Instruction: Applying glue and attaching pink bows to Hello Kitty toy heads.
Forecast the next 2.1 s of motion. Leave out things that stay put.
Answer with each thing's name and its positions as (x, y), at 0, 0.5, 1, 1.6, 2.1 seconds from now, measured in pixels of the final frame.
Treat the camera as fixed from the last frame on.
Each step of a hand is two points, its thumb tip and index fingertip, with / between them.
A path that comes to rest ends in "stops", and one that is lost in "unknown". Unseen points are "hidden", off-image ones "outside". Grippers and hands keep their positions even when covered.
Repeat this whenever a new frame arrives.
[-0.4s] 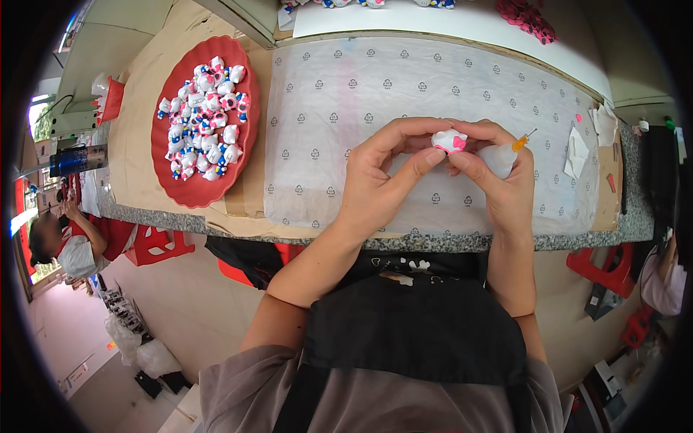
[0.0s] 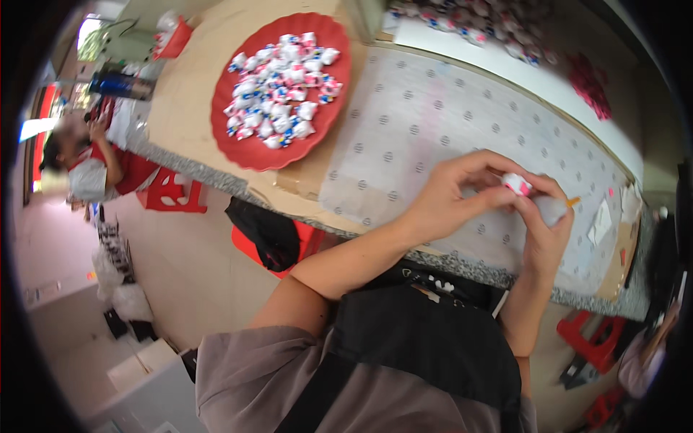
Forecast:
white Hello Kitty toy with pink bow: (516, 184) (487, 173) hidden hidden hidden
white and blue Hello Kitty toy: hidden hidden hidden (505, 131) (486, 153)
glue bottle with orange nozzle: (551, 209) (548, 212) (565, 207) (564, 208) (578, 198)
left hand: (508, 195)/(517, 174) (470, 175)/(474, 156) (549, 63)/(557, 49) (503, 135)/(511, 115) (478, 154)/(485, 125)
right hand: (512, 199)/(521, 175) (514, 205)/(526, 165) (550, 211)/(566, 193) (556, 215)/(564, 187) (573, 204)/(583, 189)

